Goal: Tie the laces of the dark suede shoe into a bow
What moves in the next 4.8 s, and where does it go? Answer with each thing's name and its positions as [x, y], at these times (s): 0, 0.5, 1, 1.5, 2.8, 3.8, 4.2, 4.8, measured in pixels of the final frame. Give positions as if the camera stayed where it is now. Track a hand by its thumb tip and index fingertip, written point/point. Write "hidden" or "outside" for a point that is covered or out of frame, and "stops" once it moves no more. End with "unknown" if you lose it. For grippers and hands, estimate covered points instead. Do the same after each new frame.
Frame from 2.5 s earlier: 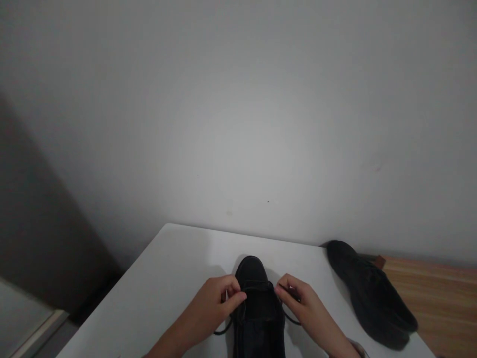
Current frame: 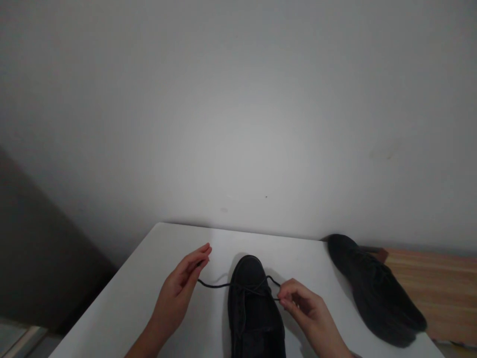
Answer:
left hand: [203, 264]/[209, 258] [204, 270]/[205, 251] [203, 265]/[208, 251] [206, 269]/[207, 248] [229, 298]/[229, 307] [235, 298]/[240, 295] [248, 325]/[239, 281] [237, 311]/[251, 308]
right hand: [279, 295]/[280, 303] [275, 296]/[276, 301] [277, 299]/[273, 303] [277, 295]/[272, 300] [275, 295]/[271, 301] [273, 294]/[271, 302] [269, 318]/[268, 302] [279, 313]/[259, 300]

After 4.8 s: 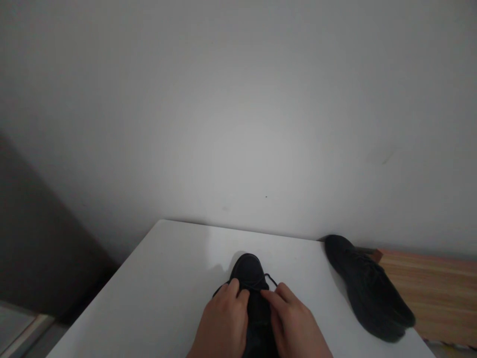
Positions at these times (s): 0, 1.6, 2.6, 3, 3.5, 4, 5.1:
black shoelace: [253, 286] [256, 303] [261, 354] outside outside outside outside
left hand: [237, 305]/[250, 303] [224, 314]/[227, 294] [253, 344]/outside [257, 354]/outside outside outside outside
right hand: [277, 308]/[257, 295] [298, 330]/[299, 302] outside outside outside outside outside/[259, 348]

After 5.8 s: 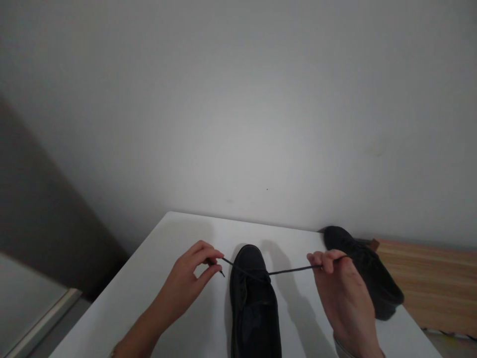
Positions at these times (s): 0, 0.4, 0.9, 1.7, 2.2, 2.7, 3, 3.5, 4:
left hand: [220, 264]/[226, 261] [202, 278]/[215, 277] [201, 269]/[209, 274] [179, 241]/[182, 234] [231, 279]/[243, 281] [233, 285]/[239, 292] [235, 284]/[242, 290] [238, 284]/[242, 285] [236, 283]/[239, 289]
right hand: [345, 259]/[331, 260] [339, 252]/[328, 259] [326, 249]/[321, 251] [319, 255]/[311, 252] [288, 273]/[285, 277] [277, 277]/[276, 284] [278, 279]/[278, 287] [282, 285]/[282, 291] [276, 282]/[273, 290]

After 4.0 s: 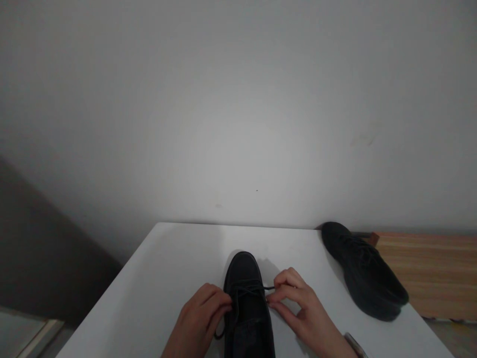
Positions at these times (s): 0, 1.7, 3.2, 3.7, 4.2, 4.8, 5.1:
black shoelace: [248, 290] [240, 307] [259, 330] [262, 330] [265, 331] [253, 309] [254, 308]
left hand: [227, 303]/[231, 309] [208, 293]/[215, 300] outside unknown

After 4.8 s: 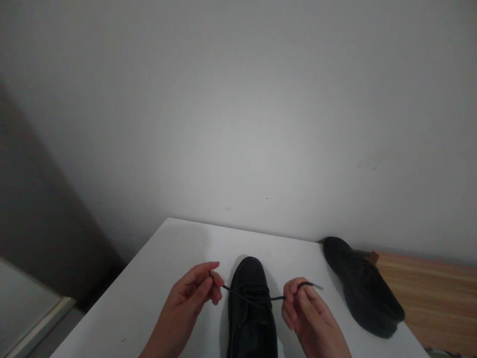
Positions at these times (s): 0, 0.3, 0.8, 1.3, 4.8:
black shoelace: [255, 301] [256, 303] [257, 303] [259, 303] [270, 319]
left hand: [213, 277]/[218, 265] [210, 276]/[210, 273] [234, 314]/[244, 315] [237, 312]/[245, 316] [256, 312]/[254, 299]
right hand: [299, 288]/[289, 296] [316, 292]/[308, 290] [286, 314]/[282, 321] [285, 318]/[282, 328] unknown

